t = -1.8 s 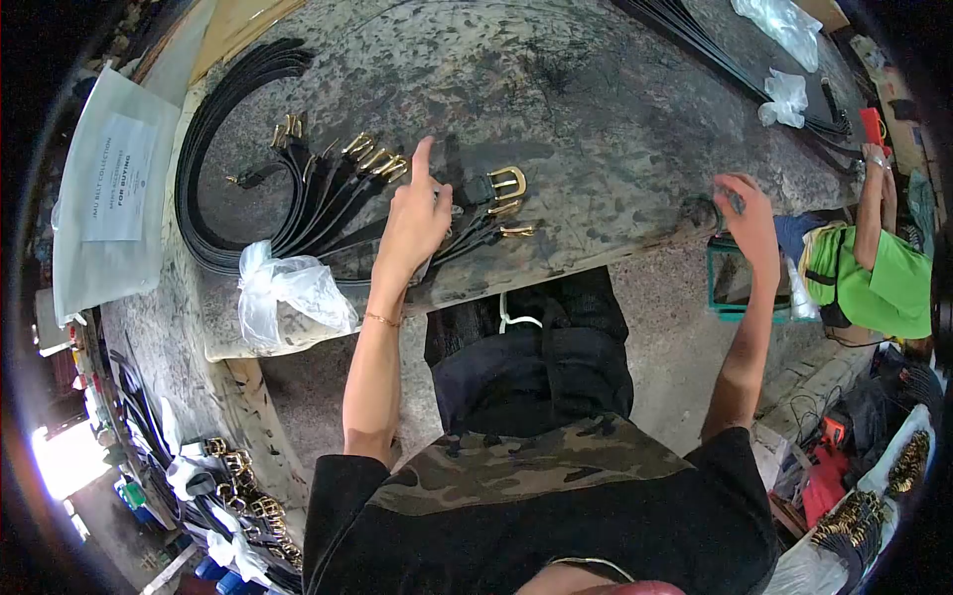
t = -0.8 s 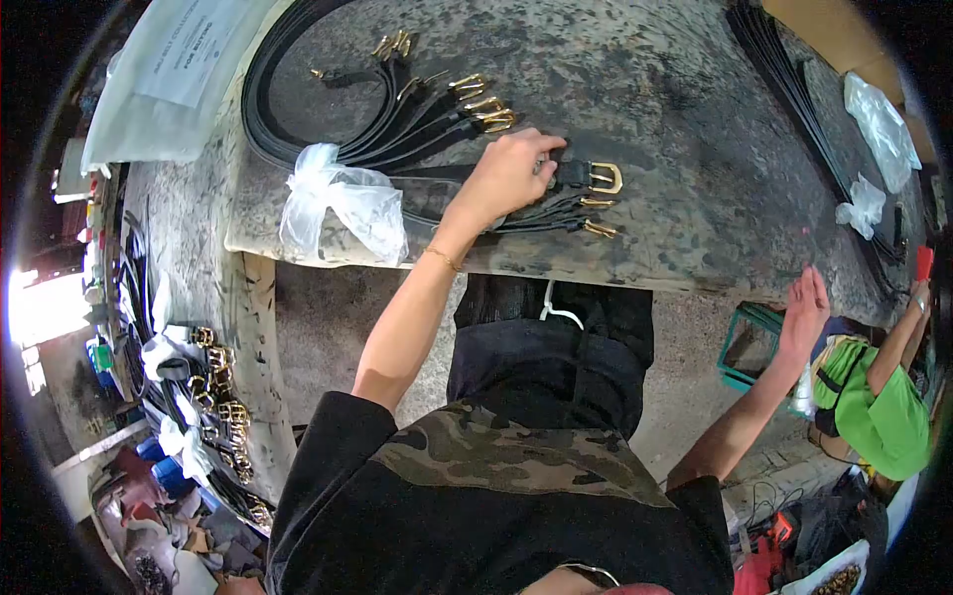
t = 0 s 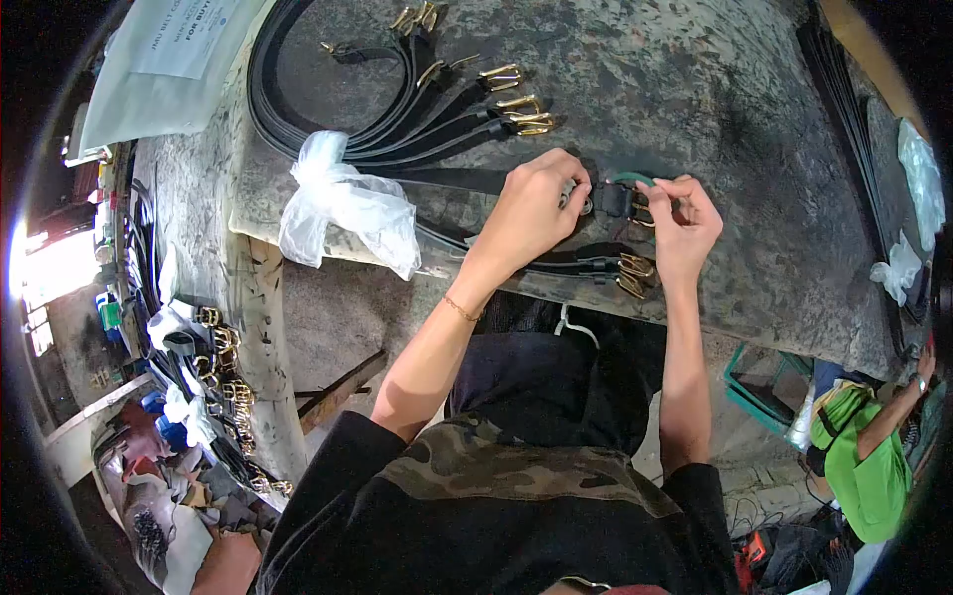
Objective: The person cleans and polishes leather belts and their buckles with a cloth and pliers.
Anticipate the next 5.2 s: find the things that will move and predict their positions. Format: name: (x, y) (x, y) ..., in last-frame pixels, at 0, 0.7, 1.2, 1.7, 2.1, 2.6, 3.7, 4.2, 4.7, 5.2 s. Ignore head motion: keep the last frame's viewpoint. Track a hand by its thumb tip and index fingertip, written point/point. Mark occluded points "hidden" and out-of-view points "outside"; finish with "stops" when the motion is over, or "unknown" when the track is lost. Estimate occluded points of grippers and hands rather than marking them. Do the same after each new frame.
grey cloth: (570, 198) (574, 196) (586, 181) (592, 196) (608, 196) (604, 200) (598, 245) (557, 256) (556, 254) (571, 215)
curved green coil piece: (637, 180) (630, 184) (667, 177) (678, 179) (691, 187) (682, 182) (655, 197) (628, 207) (623, 212) (665, 199)
black belt with gold buckle: (608, 198) (609, 198) (608, 200) (615, 204) (622, 203) (626, 205) (623, 206) (601, 207) (597, 206) (610, 209)
left hand: (584, 188)/(581, 182) (584, 187)/(581, 182) (572, 202)/(582, 174) (585, 216)/(596, 202) (632, 208)/(626, 178) (624, 197)/(614, 190) (609, 203)/(605, 196) (584, 199)/(578, 197) (585, 196)/(578, 192) (559, 205)/(555, 179)
right hand: (651, 186)/(655, 191) (640, 192)/(645, 195) (680, 182)/(676, 183) (692, 185)/(687, 184) (699, 196)/(696, 197) (695, 196)/(689, 195) (662, 208)/(665, 209) (643, 216)/(648, 215) (638, 221)/(645, 221) (681, 203)/(675, 203)

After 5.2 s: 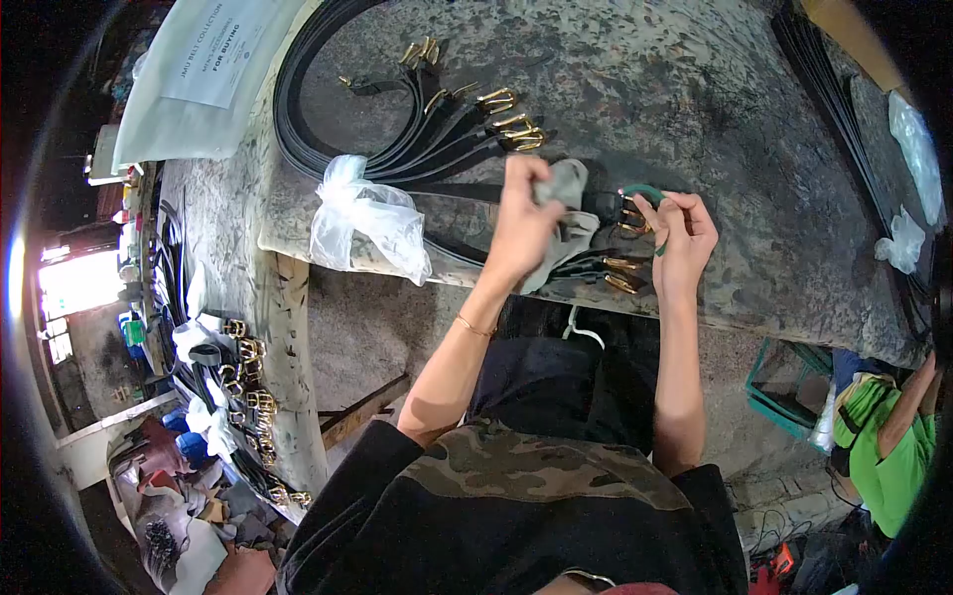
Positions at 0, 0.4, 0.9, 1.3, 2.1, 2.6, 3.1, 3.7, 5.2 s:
grey cloth: (563, 216) (590, 207) (582, 230) (600, 218) (500, 253) (499, 252) (500, 250) (613, 222) (608, 222)
curved green coil piece: (649, 195) (666, 195) (671, 194) (678, 192) (680, 194) (639, 214) (632, 214) (695, 204) hidden
black belt with gold buckle: (599, 208) (606, 214) (604, 213) (609, 213) stops
left hand: (552, 208)/(546, 185) (577, 231)/(593, 213) (569, 239)/(578, 221) (586, 209)/(589, 198) (601, 222)/(600, 210) (597, 216)/(593, 212) (597, 216)/(592, 214) (591, 233)/(611, 210) (582, 242)/(604, 218)
right hand: (665, 197)/(659, 197) (677, 199)/(670, 197) (682, 198)/(675, 198) (687, 197)/(680, 197) (689, 198)/(683, 200) (654, 219)/(655, 221) (652, 220)/(652, 224) (705, 209)/(697, 208) (801, 348)/(799, 343)

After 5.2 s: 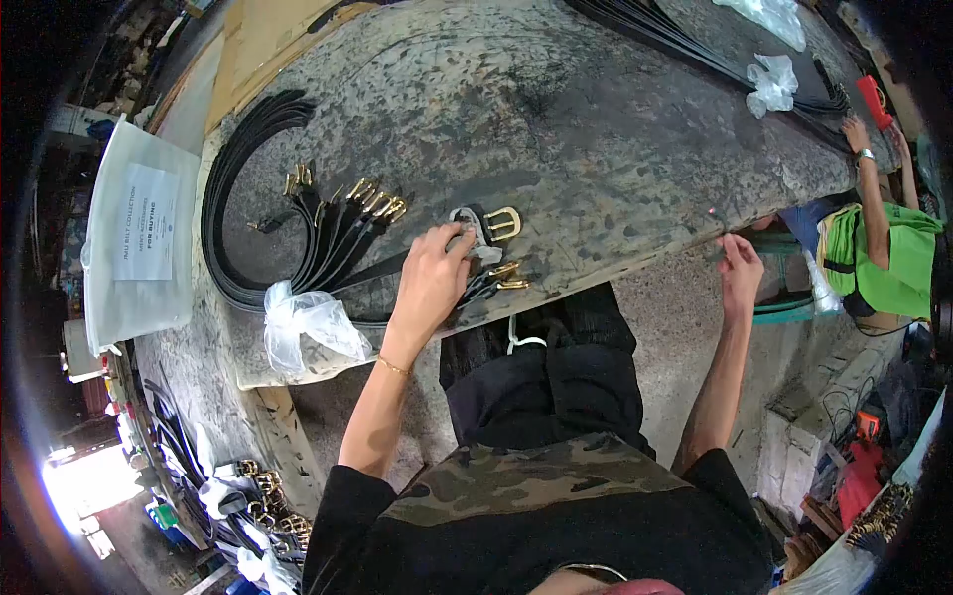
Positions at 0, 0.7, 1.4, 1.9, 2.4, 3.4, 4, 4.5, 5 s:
grey cloth: (476, 238) (468, 243) (464, 315) (471, 329) (457, 316) (450, 294) (470, 270) stops
curved green coil piece: hidden (486, 162) (509, 199) (510, 196) (511, 192) (503, 173) (507, 158) (510, 146) (516, 147)
black belt with gold buckle: (476, 228) (473, 234) (472, 236) (465, 238) (470, 237) (461, 215) (468, 212) stops
left hand: (466, 265)/(471, 237) (471, 281)/(463, 239) (462, 260)/(448, 231) (488, 273)/(481, 241) (453, 253)/(453, 241) (461, 224)/(450, 213) (465, 203)/(464, 199) (473, 201)/(468, 198) (477, 201)/(470, 195)
right hand: (728, 236)/(726, 234) (492, 178)/(491, 169) (516, 185)/(516, 170) (518, 186)/(518, 172) (519, 183)/(518, 166) (507, 159)/(504, 152) unknown

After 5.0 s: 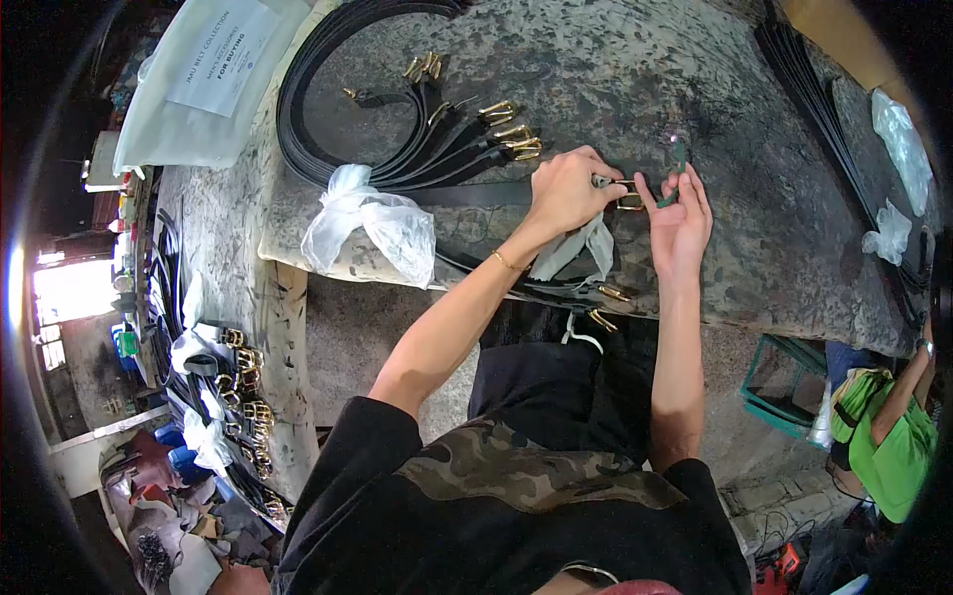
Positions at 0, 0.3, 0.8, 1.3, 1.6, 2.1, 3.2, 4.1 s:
curved green coil piece: (682, 161) (672, 166) (628, 181) (631, 205) (631, 204) (629, 201) (628, 188) (613, 195)
left hand: (619, 189)/(612, 178) (604, 177)/(601, 171) (588, 172)/(584, 169) (588, 172)/(583, 167) (587, 171)/(583, 168) (587, 169)/(580, 167) (576, 206)/(579, 199) (576, 204)/(574, 196)
right hand: (684, 176)/(679, 158) (679, 180)/(676, 165) (635, 191)/(640, 192) (630, 201)/(637, 201) (629, 199)/(638, 202) (630, 200)/(637, 201) (643, 195)/(645, 202) (626, 204)/(628, 206)

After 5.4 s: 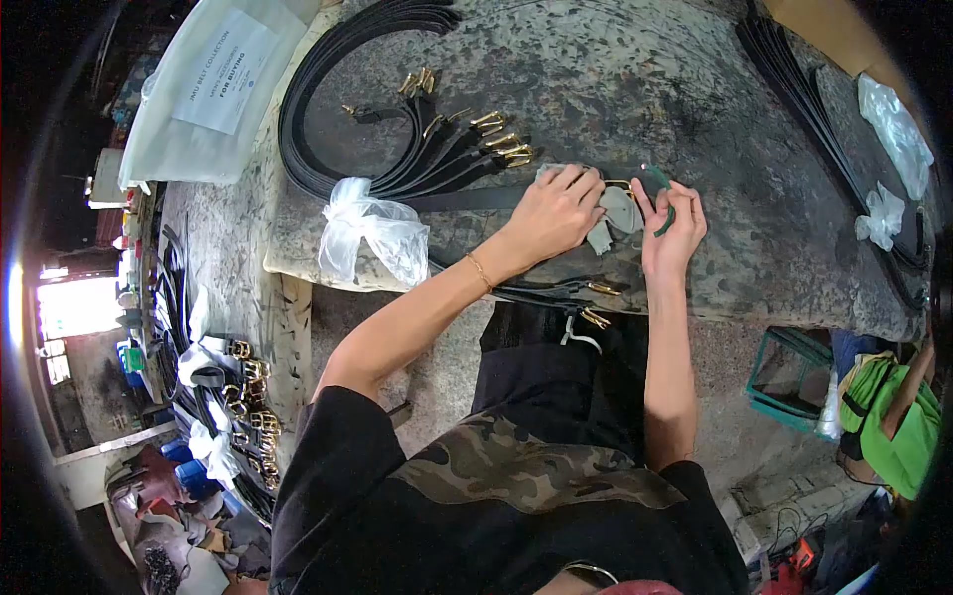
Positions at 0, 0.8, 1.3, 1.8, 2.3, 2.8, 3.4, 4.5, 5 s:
grey cloth: (614, 213) (555, 246) (557, 243) (554, 239) (551, 235) (552, 234) (551, 225) (591, 230) (590, 242)
curved green coil piece: (664, 186) (625, 189) (611, 196) (635, 186) (596, 174) (590, 180) (611, 169) (662, 159) (795, 325)
black belt with gold buckle: (599, 190) (585, 195) (584, 195) (588, 197) (583, 194) (577, 194) (583, 195) (597, 196) (600, 210)
left hand: (601, 215)/(602, 190) (592, 214)/(582, 177) (588, 217)/(584, 186) (582, 205)/(585, 180) (559, 193)/(560, 185) (559, 192)/(559, 181) (538, 220)/(550, 197) (597, 212)/(602, 178) (599, 211)/(602, 193)
right hand: (674, 187)/(669, 187) (641, 192)/(644, 199) (626, 202)/(636, 213) (650, 195)/(650, 201) (617, 185)/(621, 187) (605, 190)/(610, 188) (630, 179)/(632, 185) (671, 173)/(668, 159) (792, 331)/(797, 317)

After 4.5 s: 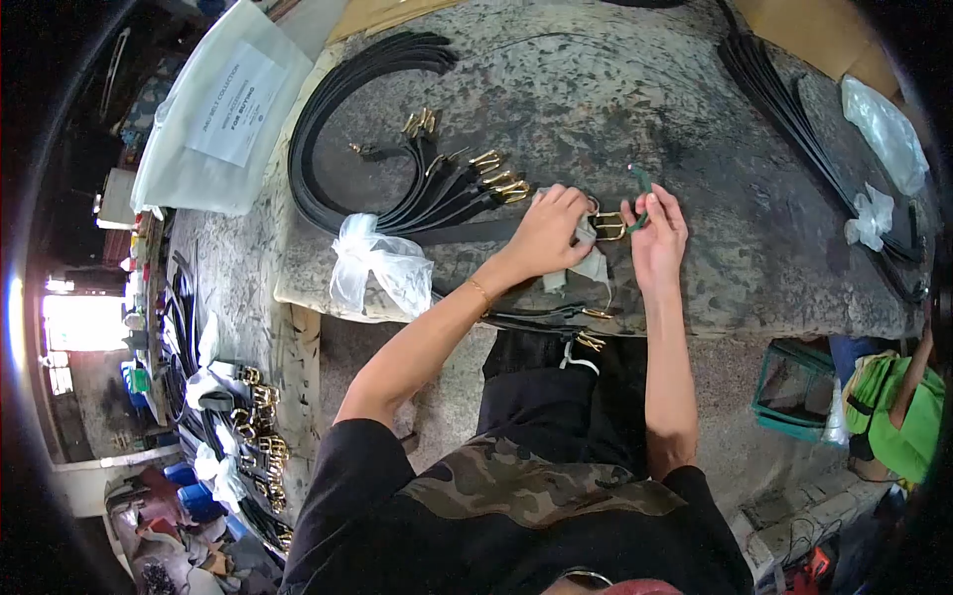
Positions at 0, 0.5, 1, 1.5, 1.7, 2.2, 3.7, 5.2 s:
grey cloth: (584, 259) (583, 270) (559, 243) (774, 347) (714, 422) (499, 397) (548, 315) (517, 297)
curved green coil piece: (645, 187) (782, 332) (798, 376) (807, 411) (803, 391) (787, 335) (778, 312) (778, 312)
small bunch of black belts: (549, 320) (549, 320) (549, 320) (549, 320) (549, 320) (549, 320) (563, 259) (556, 285)
left hand: (588, 242)/(591, 209) (590, 241)/(592, 223) (542, 201)/(540, 168) (764, 361)/(782, 352) (708, 396)/(729, 395) (500, 369)/(518, 353) (533, 298)/(547, 263) (489, 261)/(483, 256)
right hand: (656, 200)/(653, 187) (784, 340)/(788, 326) (793, 355)/(796, 352) (802, 424)/(808, 414) (817, 427)/(821, 419) (794, 303)/(797, 299) (586, 282)/(593, 231) (605, 225)/(604, 216)

